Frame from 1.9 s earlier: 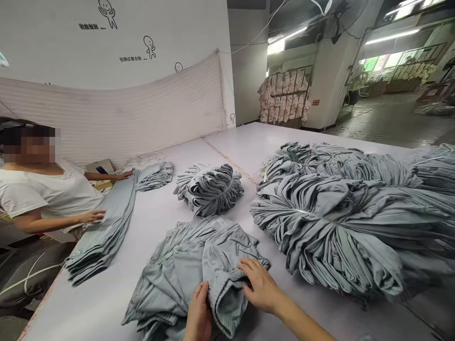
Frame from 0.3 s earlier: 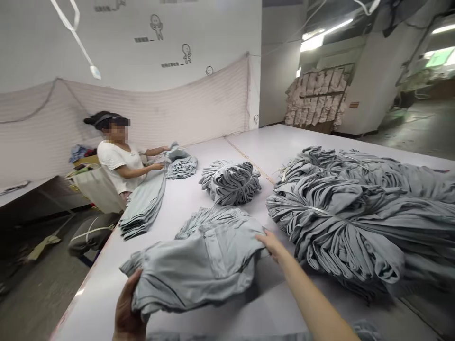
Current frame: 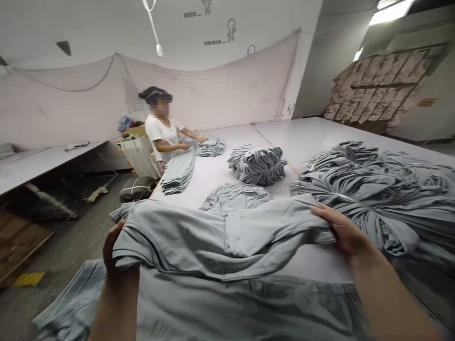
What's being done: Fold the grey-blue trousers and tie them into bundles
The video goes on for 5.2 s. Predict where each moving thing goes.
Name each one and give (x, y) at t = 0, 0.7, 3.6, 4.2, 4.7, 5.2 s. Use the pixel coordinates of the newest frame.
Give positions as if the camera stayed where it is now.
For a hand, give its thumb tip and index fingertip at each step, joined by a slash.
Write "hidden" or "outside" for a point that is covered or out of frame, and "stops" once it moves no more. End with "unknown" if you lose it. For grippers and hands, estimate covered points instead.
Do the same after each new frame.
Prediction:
grey-blue cargo trousers: (224, 237) outside (227, 232) stops
grey-blue cargo trousers: hidden hidden (248, 210) (244, 212) (247, 215) (249, 238)
right hand: (307, 210)/(299, 202) (276, 337)/(278, 317) (254, 240)/(253, 232) (267, 207)/(268, 212) (246, 235)/(239, 224) (251, 251)/(243, 256)

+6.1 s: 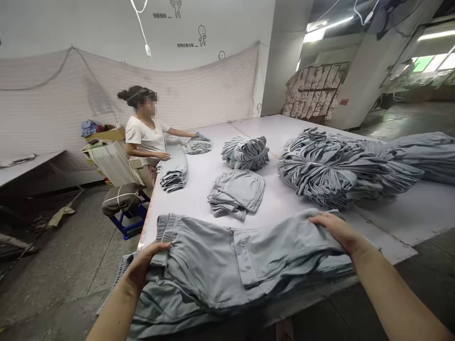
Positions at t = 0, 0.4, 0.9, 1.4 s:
grey-blue cargo trousers: (242, 260) (214, 276) (200, 274) (212, 271)
left hand: (171, 244)/(174, 241) (143, 282)/(143, 260) (118, 281)/(117, 267) (211, 242)/(212, 240)
right hand: (311, 217)/(308, 218) (286, 248)/(281, 239) (272, 245)/(266, 241) (273, 255)/(269, 251)

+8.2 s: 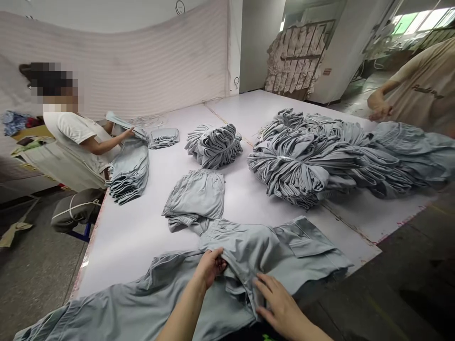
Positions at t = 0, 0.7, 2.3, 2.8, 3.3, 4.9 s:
grey-blue cargo trousers: (252, 258) (241, 257) (257, 248) (231, 296) (259, 288) (157, 320)
left hand: (223, 248)/(217, 252) (206, 281)/(206, 251) unknown
right hand: (262, 307)/(253, 280) (261, 296)/(248, 294) (251, 176)/(252, 177) (257, 282)/(264, 293) (277, 277)/(269, 249) (238, 251)/(238, 245)

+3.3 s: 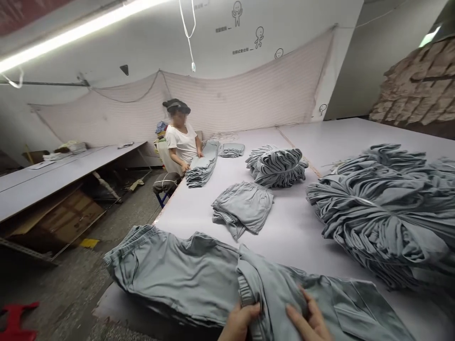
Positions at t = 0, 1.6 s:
grey-blue cargo trousers: (274, 301) (188, 267)
left hand: (254, 302)/(256, 289) (125, 236)/(127, 226)
right hand: (297, 302)/(301, 281) (264, 264)/(267, 261)

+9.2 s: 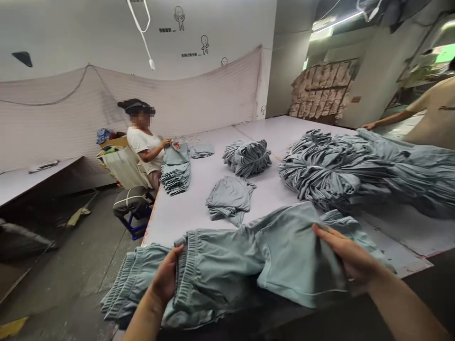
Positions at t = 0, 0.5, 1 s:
grey-blue cargo trousers: (256, 265) (223, 272) (208, 277)
left hand: (187, 249)/(197, 246) (140, 264)/(149, 256) (129, 270)/(131, 263)
right hand: (307, 228)/(301, 228) (286, 232)/(285, 232) unknown

